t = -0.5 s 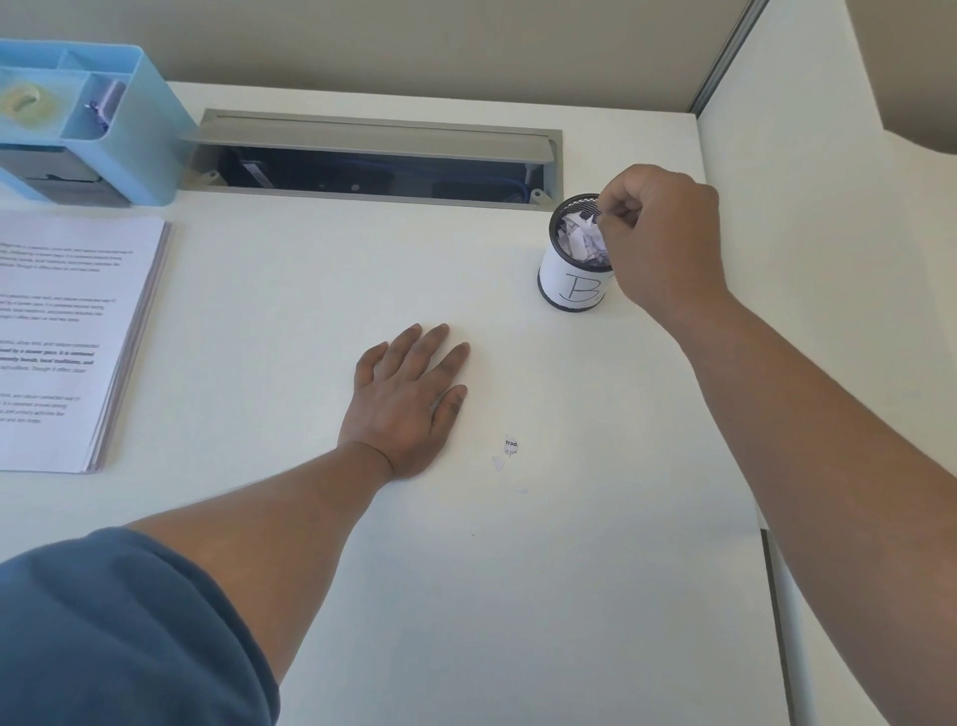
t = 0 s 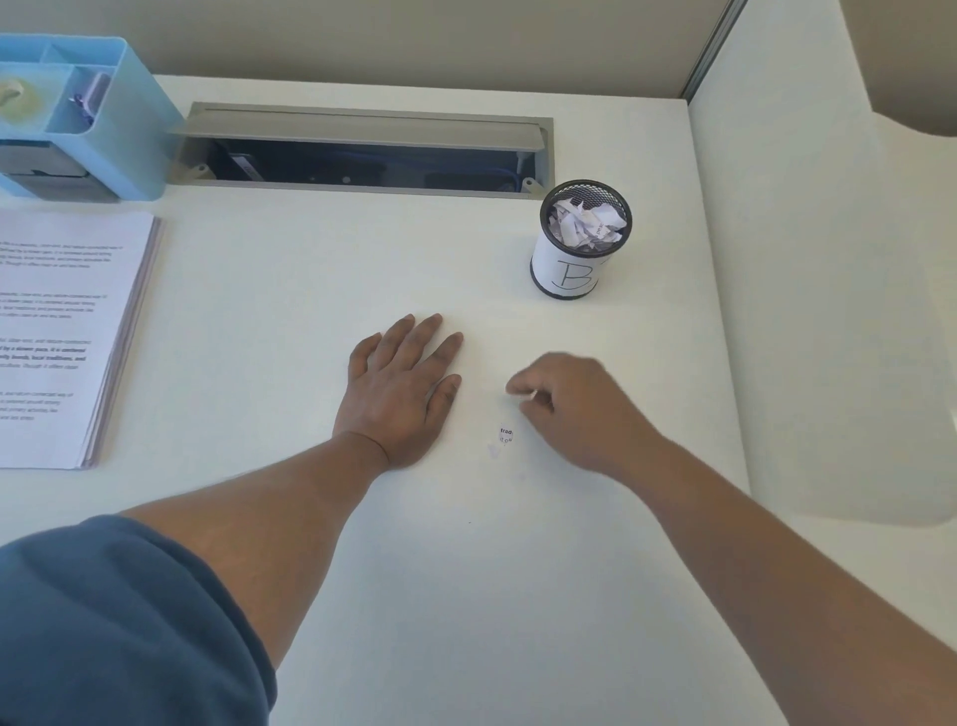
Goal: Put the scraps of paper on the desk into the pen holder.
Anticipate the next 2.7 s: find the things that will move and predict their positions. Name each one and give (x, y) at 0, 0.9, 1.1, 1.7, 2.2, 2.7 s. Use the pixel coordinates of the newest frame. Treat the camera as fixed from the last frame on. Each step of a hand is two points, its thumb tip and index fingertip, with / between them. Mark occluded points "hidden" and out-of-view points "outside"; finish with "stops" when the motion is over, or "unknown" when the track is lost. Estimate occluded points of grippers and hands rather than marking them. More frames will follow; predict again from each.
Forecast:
small white paper scrap with printed marks: (505, 436) (520, 463) (523, 469) (524, 420) (526, 375) (568, 209)
right hand: (534, 406)/(515, 405) (537, 447)/(527, 473) (520, 476)/(534, 479) (531, 466)/(529, 478) (533, 376)/(528, 374) (591, 212)/(576, 217)

